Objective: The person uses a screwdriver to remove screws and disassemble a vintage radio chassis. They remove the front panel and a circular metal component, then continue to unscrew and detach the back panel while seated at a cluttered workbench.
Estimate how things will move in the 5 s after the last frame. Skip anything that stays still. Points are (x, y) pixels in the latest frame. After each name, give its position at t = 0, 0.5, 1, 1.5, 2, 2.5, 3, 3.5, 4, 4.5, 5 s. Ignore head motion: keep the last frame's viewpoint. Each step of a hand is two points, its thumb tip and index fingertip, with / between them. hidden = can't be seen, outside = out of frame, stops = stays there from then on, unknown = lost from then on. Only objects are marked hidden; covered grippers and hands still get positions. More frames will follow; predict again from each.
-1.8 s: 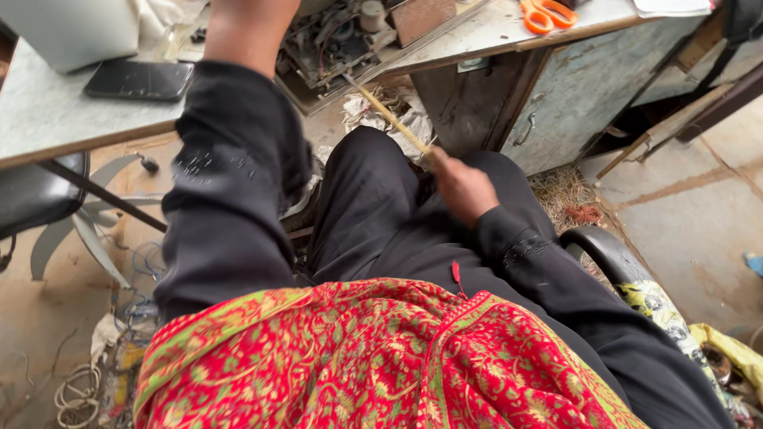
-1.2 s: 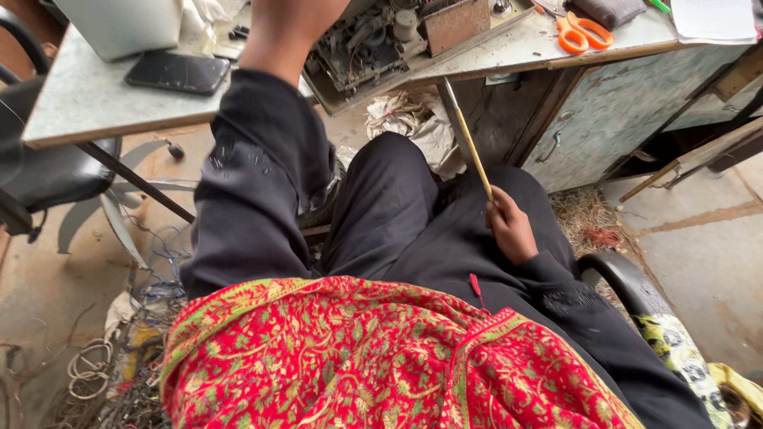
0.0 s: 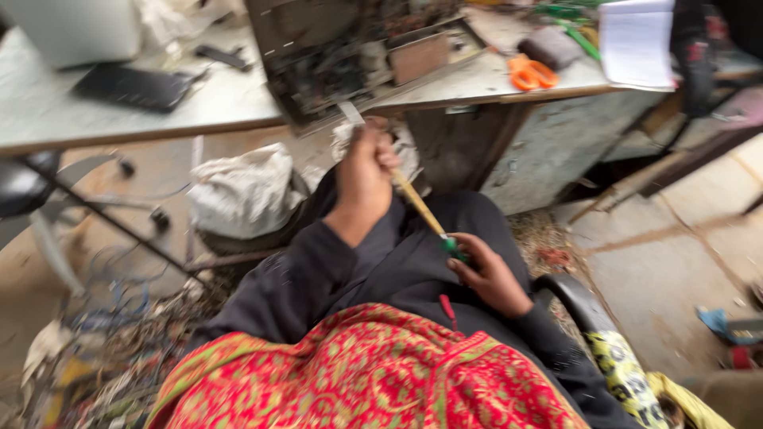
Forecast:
long yellow screwdriver with green handle: (412, 197) (410, 211) (414, 180) (399, 185) (396, 182) (398, 184) (397, 186) (399, 186) (402, 184) (406, 183) (396, 199)
left hand: (367, 125)/(385, 129) (340, 117)/(361, 142) (341, 114)/(333, 88) (342, 118)/(339, 95) (340, 109)/(339, 101) (338, 103)/(336, 103) (341, 105)/(340, 103) (340, 106)/(342, 100) (343, 109)/(344, 98) (346, 109)/(348, 98) (326, 127)/(331, 107)
right hand: (450, 263)/(450, 239) (461, 266)/(439, 280) (457, 248)/(435, 250) (441, 246)/(422, 245) (437, 247)/(420, 246) (438, 248)/(420, 247) (438, 249)/(421, 248) (439, 251)/(422, 248) (440, 244)/(423, 242) (443, 242)/(425, 241) (432, 254)/(416, 250)

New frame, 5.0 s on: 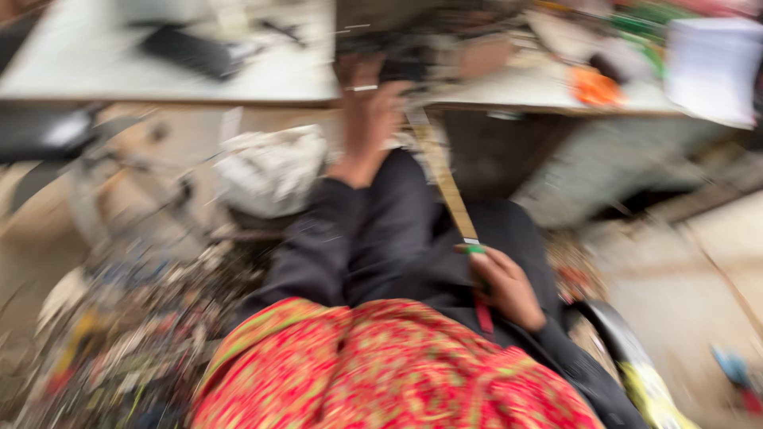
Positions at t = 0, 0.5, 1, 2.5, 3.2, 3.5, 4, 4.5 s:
left hand: (393, 108)/(403, 89) (393, 102)/(398, 88) (392, 103)/(396, 89) (394, 90)/(406, 84) stops

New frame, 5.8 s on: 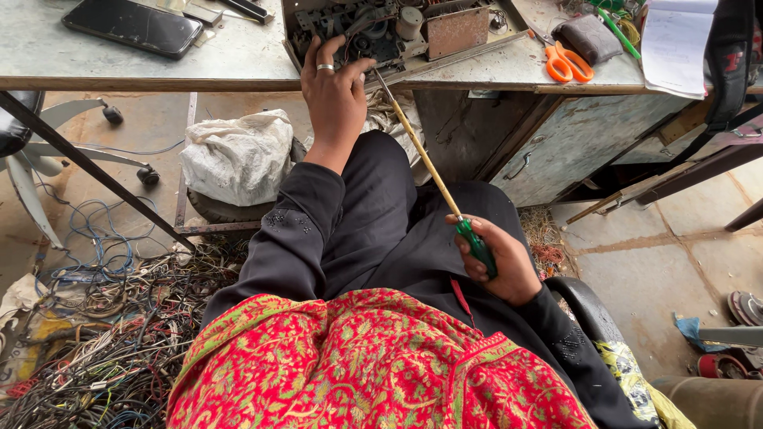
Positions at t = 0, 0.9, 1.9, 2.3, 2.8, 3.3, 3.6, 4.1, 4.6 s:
long yellow screwdriver with green handle: (430, 167) (447, 167) (443, 166) (440, 168) (437, 168) (437, 167) stops
left hand: (357, 73)/(370, 65) (383, 76)/(385, 60) (391, 68)/(392, 59) (390, 71)/(392, 65) (391, 70)/(393, 63) (391, 68)/(392, 64) (390, 68)/(392, 62) stops
right hand: (477, 224)/(453, 220) (474, 231)/(471, 216) (475, 237)/(468, 223) stops

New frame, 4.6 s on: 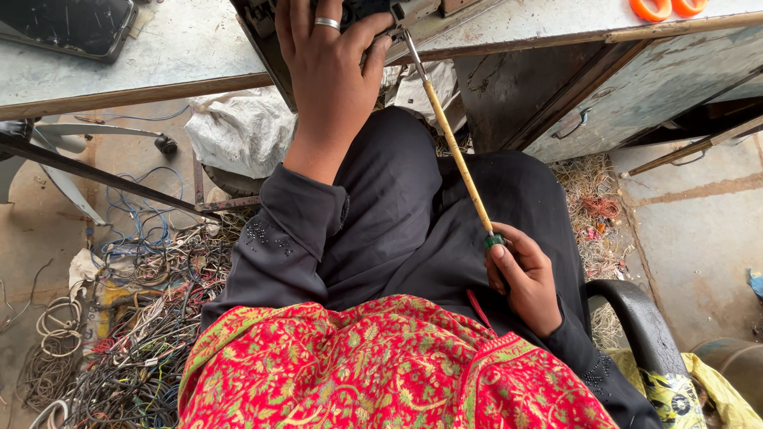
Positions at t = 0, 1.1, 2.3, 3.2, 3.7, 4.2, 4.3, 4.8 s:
long yellow screwdriver with green handle: (458, 155) (450, 161) (348, 238) (459, 94) (424, 167) (453, 160) (452, 161) (504, 153)
round rusty green metal disc: hidden hidden hidden hidden outside outside (306, 18) (331, 139)
left hand: (383, 37)/(382, 24) (382, 37)/(384, 31) outside unknown
right hand: (498, 250)/(489, 227) (497, 251)/(485, 231) (455, 268)/(445, 240) (513, 176)/(509, 147) (503, 213)/(491, 177) (531, 215)/(523, 181) (531, 216)/(524, 182) (573, 221)/(571, 190)

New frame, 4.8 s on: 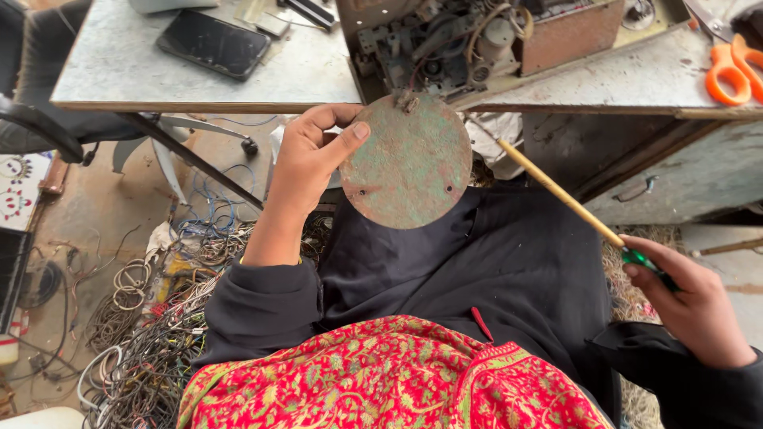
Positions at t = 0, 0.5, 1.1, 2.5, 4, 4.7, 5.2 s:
long yellow screwdriver with green handle: (563, 195) (616, 212) (706, 196) outside hidden (452, 202) (394, 247)
round rusty green metal disc: (405, 161) (485, 204) (603, 251) outside hidden hidden hidden
left hand: (365, 128)/(370, 117) (440, 156)/(451, 149) (543, 211)/(552, 198) (536, 158)/(548, 131) (690, 269)/(723, 254) (116, 217)/(137, 189) (88, 260)/(109, 228)
right hand: (628, 273)/(629, 242) (678, 307)/(676, 278) (666, 310)/(661, 291) outside outside (539, 243)/(533, 207) (501, 276)/(484, 244)

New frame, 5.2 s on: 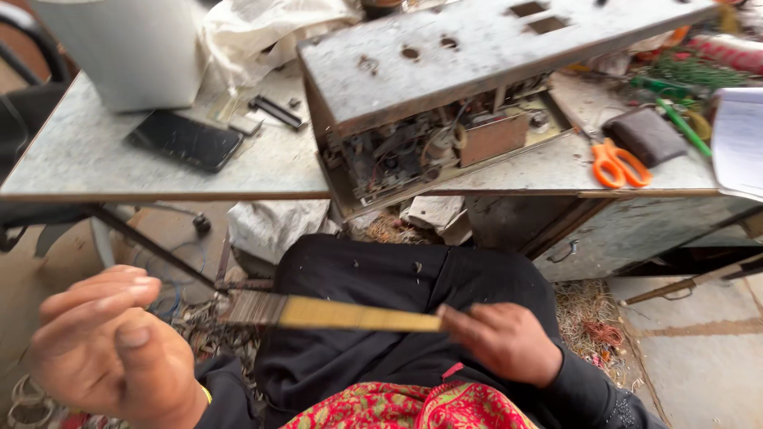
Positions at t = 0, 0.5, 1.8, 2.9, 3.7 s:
long yellow screwdriver with green handle: (364, 317) (356, 303) (444, 300) (437, 308) (445, 302)
left hand: (67, 368)/(86, 330) (39, 425)/(43, 383) (407, 142)/(415, 115) (397, 122)/(395, 114) (374, 165)/(376, 165)
right hand: (465, 338)/(447, 308) (458, 320)/(441, 294) (515, 348)/(502, 311) (505, 353)/(494, 320) (509, 349)/(499, 319)

